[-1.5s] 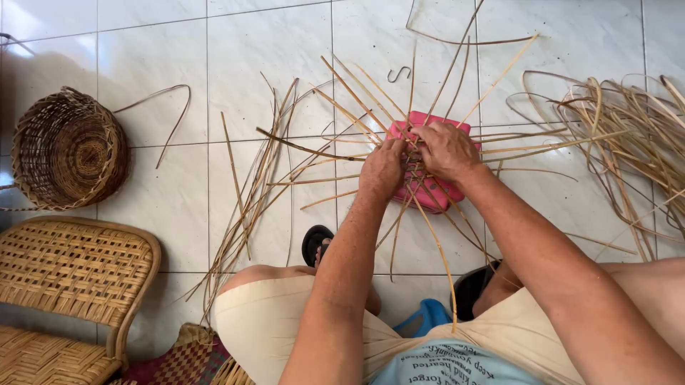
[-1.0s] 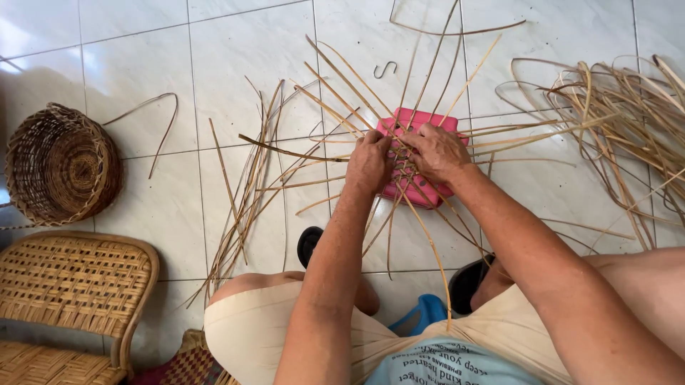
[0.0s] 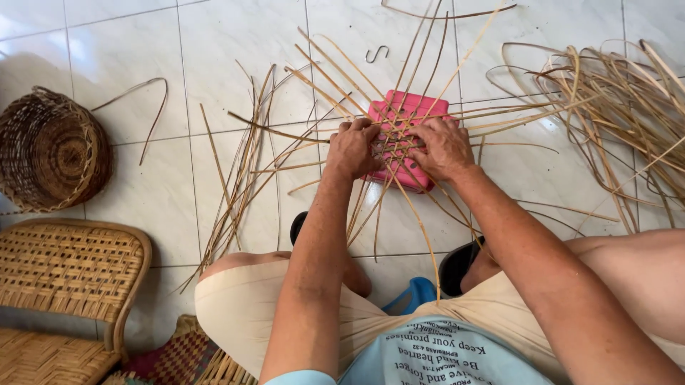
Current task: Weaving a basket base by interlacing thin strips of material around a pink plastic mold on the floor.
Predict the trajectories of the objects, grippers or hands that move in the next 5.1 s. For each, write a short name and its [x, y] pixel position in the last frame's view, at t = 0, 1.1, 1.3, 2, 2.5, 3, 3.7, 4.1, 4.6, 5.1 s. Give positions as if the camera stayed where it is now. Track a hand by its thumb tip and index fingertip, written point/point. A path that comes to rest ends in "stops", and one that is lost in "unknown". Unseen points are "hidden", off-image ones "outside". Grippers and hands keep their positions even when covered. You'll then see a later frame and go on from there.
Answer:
left hand: [379, 165]/[379, 131] [373, 156]/[369, 145] stops
right hand: [412, 155]/[408, 133] [418, 162]/[405, 152] [418, 158]/[400, 147] [414, 138]/[395, 113] [401, 159]/[376, 137] [413, 156]/[394, 134] [418, 148]/[404, 147] [414, 151]/[396, 142] [412, 136]/[398, 112] [401, 147]/[381, 131]

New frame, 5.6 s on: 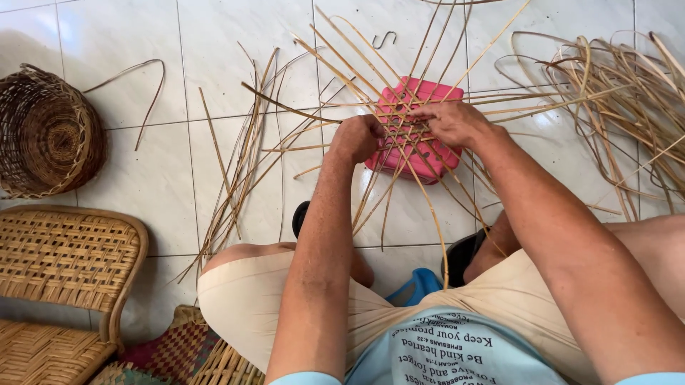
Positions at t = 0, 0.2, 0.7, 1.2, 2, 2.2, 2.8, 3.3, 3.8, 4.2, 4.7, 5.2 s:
woven rattan basket base with radiating spokes: [402, 125] [405, 124] [407, 123] [403, 123] [431, 69] [430, 66] [417, 122] [410, 123] [414, 123] [417, 116] [415, 112] [421, 113]
short stiff rattan strip: [219, 160] [219, 160] [219, 160] [219, 160] [219, 160] [219, 160] [219, 160] [219, 160] [219, 160] [219, 160] [196, 150] [203, 168]
left hand: [378, 145]/[382, 137] [378, 145]/[383, 138] [377, 143]/[383, 136] [381, 142]/[384, 135] [425, 137]/[427, 122] [445, 128]/[425, 88] [414, 151]/[396, 106] [403, 149]/[396, 121] [197, 125]/[178, 118] [245, 219]/[231, 203] [206, 191]/[201, 188] [203, 188]/[206, 191]
right hand: [437, 124]/[409, 117] [443, 130]/[415, 125] [455, 127]/[430, 127] [415, 146]/[413, 107] [448, 62]/[459, 35] [454, 70]/[470, 49] [424, 151]/[425, 121] [412, 145]/[413, 106] [420, 149]/[420, 102] [425, 143]/[423, 94] [427, 140]/[423, 90] [431, 140]/[427, 92]

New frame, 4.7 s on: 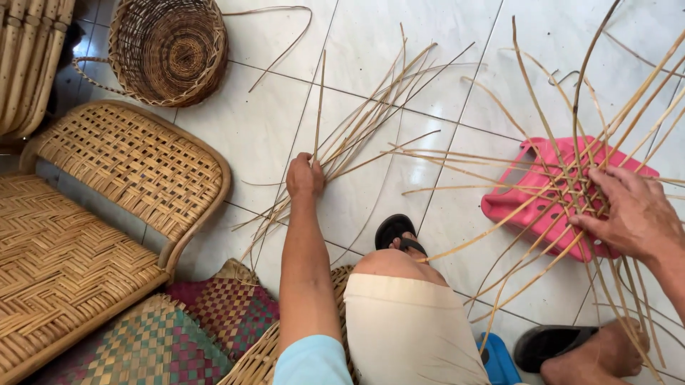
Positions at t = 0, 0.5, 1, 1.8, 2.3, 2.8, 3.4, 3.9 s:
woven rattan basket base with radiating spokes: [576, 188] [581, 192] [579, 198] [558, 175] [567, 187] [563, 183] [567, 183] [590, 172]
short stiff rattan strip: [319, 120] [317, 139] [260, 147] hidden hidden hidden hidden hidden
long thin flexible rattan strip: hidden hidden hidden hidden hidden [338, 143] [258, 30] [451, 69]
left hand: [314, 165]/[309, 158] [312, 160]/[313, 164] [256, 135]/[252, 125] outside [414, 90]/[407, 84] [297, 179]/[300, 180] [236, 75]/[235, 65] [422, 78]/[437, 52]
right hand: [574, 222]/[598, 171] [578, 224]/[600, 175] [575, 226]/[595, 178] [547, 199]/[566, 157] [566, 217]/[582, 171] [567, 212]/[582, 166] [566, 212]/[583, 171] [565, 162]/[560, 143]

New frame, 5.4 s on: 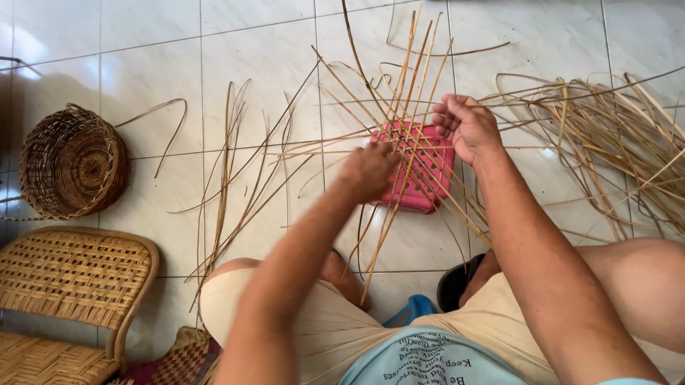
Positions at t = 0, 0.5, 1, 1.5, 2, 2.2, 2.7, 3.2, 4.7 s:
woven rattan basket base with radiating spokes: [405, 152] [405, 160] [409, 163] [409, 169] [401, 164] [400, 162] [401, 162] [403, 164] [405, 167]
long thin flexible rattan strip: [503, 104] [504, 121] [489, 134] [491, 137] [467, 124] [463, 125] [473, 125] [468, 128] [459, 137]
left hand: [383, 178]/[397, 159] [411, 226]/[415, 184] [394, 163]/[399, 152] [396, 161]/[392, 165] [392, 138]/[392, 137] [388, 146]/[385, 148] [382, 158]/[382, 154] [385, 151]/[388, 149] [393, 150]/[388, 151]
right hand: [452, 98]/[448, 97] [448, 121]/[445, 121] [430, 143]/[425, 144] [410, 157]/[418, 142] [397, 183]/[403, 151] [404, 182]/[408, 150] [402, 184]/[413, 140] [404, 185]/[409, 151] [405, 190]/[411, 149]

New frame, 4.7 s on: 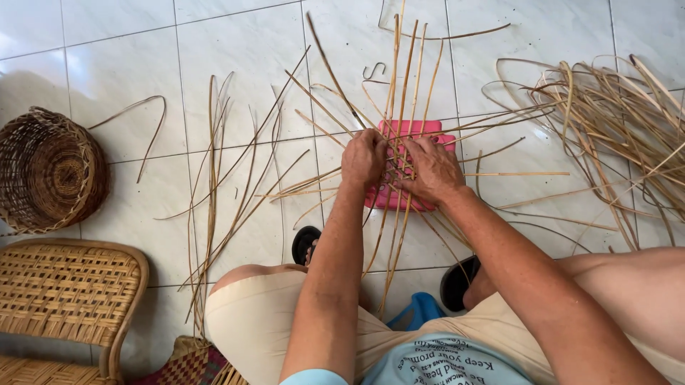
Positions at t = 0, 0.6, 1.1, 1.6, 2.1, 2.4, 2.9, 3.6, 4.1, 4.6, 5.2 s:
long thin flexible rattan strip: [455, 128] [452, 121] [424, 138] [427, 139] [427, 138] [425, 135] [408, 136] [407, 139] stops
left hand: [386, 144]/[380, 146] [391, 152]/[386, 152] [390, 140]/[386, 144] [390, 146]/[390, 145] [394, 140]/[404, 131] [392, 140]/[402, 132] [389, 139]/[398, 131] [391, 136]/[400, 128] [389, 137]/[390, 140] stops
right hand: [400, 187]/[404, 142] [422, 137]/[414, 122] [408, 148]/[410, 141] [415, 137]/[422, 124] [424, 133]/[427, 114] [418, 118]/[413, 110] [390, 106]/[413, 96] [410, 142]/[412, 107] [408, 155]/[406, 134] [409, 156]/[408, 138] [412, 155]/[414, 143]

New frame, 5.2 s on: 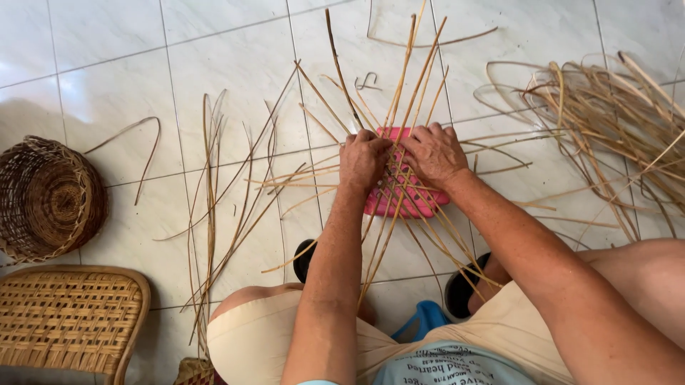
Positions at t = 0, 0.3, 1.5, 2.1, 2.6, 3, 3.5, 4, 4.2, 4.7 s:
woven rattan basket base with radiating spokes: [397, 171] [396, 172] [390, 173] [392, 167] [389, 169] [381, 171] [387, 172] [386, 173] [387, 171] [392, 171]
long thin flexible rattan strip: [398, 147] [392, 143] [391, 143] [390, 138] [390, 140] [384, 144] [391, 142] [391, 141] [393, 139] [401, 138]
left hand: [386, 157]/[390, 145] [387, 156]/[391, 146] [382, 157]/[382, 148] [379, 157]/[379, 143] [373, 163]/[366, 164] [354, 167]/[344, 161] [361, 146]/[363, 134] [373, 133]/[361, 121] [371, 132]/[362, 112] [388, 124]/[399, 118]
right hand: [407, 158]/[409, 146] [404, 159]/[393, 143] [396, 168]/[398, 151] [398, 159]/[392, 139] [397, 163]/[390, 144] [394, 165]/[387, 145] [394, 166]/[386, 148] [392, 169]/[386, 150] [393, 167]/[387, 151] [393, 167]/[392, 157]

